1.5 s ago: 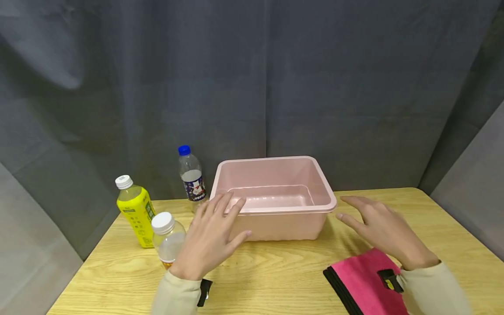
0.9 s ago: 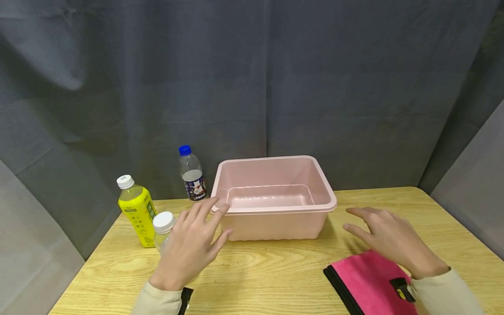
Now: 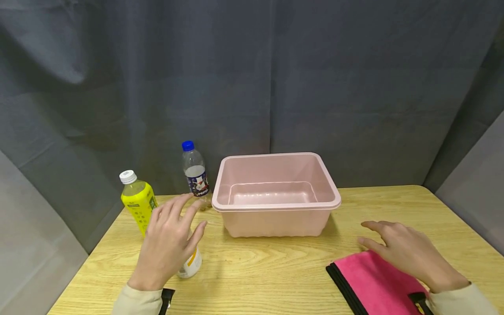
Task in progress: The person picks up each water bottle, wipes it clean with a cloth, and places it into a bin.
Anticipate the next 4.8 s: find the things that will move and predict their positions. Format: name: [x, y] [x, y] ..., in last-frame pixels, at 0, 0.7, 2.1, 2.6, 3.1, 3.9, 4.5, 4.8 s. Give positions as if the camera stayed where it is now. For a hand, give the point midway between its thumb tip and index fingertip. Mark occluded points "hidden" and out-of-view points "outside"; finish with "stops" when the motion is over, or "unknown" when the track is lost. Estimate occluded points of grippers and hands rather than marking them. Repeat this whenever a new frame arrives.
pink cloth with black trim: [373, 284] [373, 284] [375, 282] [376, 282] [374, 275] [370, 261] [364, 261] [363, 260]
left hand: [212, 209] [193, 207] [195, 221] stops
right hand: [364, 232] [376, 242] [395, 274] [400, 278] unknown

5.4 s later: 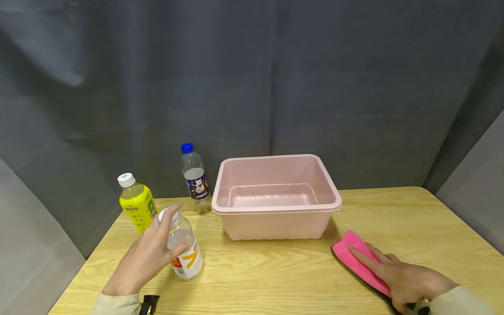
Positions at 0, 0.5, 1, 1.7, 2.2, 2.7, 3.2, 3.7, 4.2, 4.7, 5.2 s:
clear bottle with white cap and white-orange label: [182, 247] [182, 247] [182, 247] [182, 247] [182, 247] [184, 246] [187, 247] [194, 249] [200, 249] [212, 255] [211, 253]
pink cloth with black trim: [364, 264] [362, 264] [361, 262] [354, 251] [354, 252] [348, 243] [341, 241] [315, 239] [272, 230] [234, 236] [231, 240]
left hand: [195, 224] [194, 223] [194, 224] [194, 224] [194, 224] [196, 217] [197, 217] [203, 218] [209, 218] [220, 220] [220, 221]
right hand: [380, 274] [375, 273] [374, 266] [365, 253] [366, 253] [359, 244] [356, 243] [329, 238] [290, 227] [254, 237] [251, 244]

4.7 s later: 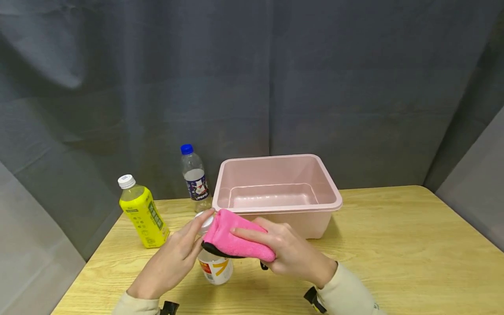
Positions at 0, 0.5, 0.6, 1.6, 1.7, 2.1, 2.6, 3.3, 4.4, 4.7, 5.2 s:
pink cloth with black trim: [235, 236] [232, 241] [232, 241] [240, 265] [242, 275] [241, 273] [237, 231] [231, 235] [240, 272] [241, 270] [238, 227]
right hand: [255, 238] [252, 244] [252, 244] [261, 267] [262, 274] [258, 272] [247, 232] [243, 239] [262, 274] [260, 269] [247, 231]

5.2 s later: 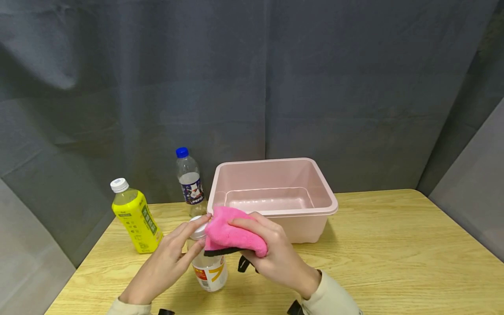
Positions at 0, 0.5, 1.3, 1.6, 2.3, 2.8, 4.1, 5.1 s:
pink cloth with black trim: [233, 232] [225, 236] [232, 270] [234, 280] [228, 241] [226, 241] [235, 282] [230, 234]

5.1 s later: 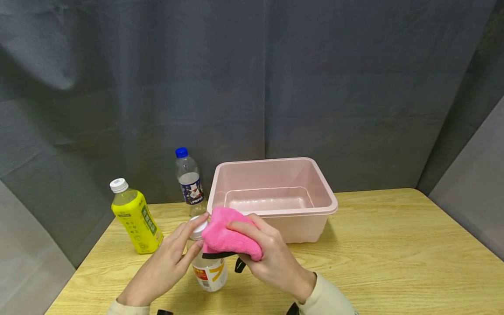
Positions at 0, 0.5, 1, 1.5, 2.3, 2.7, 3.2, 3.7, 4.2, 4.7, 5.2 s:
pink cloth with black trim: [230, 234] [226, 247] [231, 281] [233, 270] [230, 241] [243, 236] [252, 226] [252, 227] [251, 227] [236, 226] [228, 238]
right hand: [239, 237] [244, 250] [253, 282] [249, 267] [245, 239] [258, 234] [263, 226] [261, 228] [261, 227] [247, 227] [242, 243]

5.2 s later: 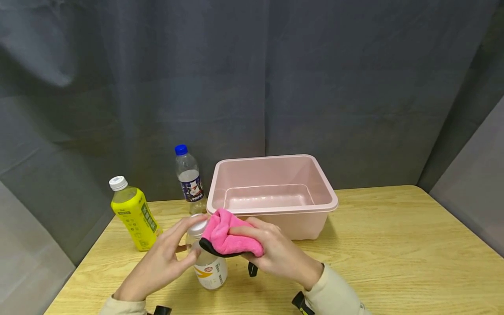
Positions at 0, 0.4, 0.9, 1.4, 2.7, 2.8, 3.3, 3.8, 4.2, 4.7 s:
pink cloth with black trim: [228, 235] [229, 239] [231, 252] [235, 273] [236, 231] [236, 231] [231, 245] [235, 268] [237, 270] [232, 248]
right hand: [242, 240] [245, 244] [253, 255] [256, 274] [248, 231] [249, 232] [249, 248] [256, 268] [256, 269] [249, 246]

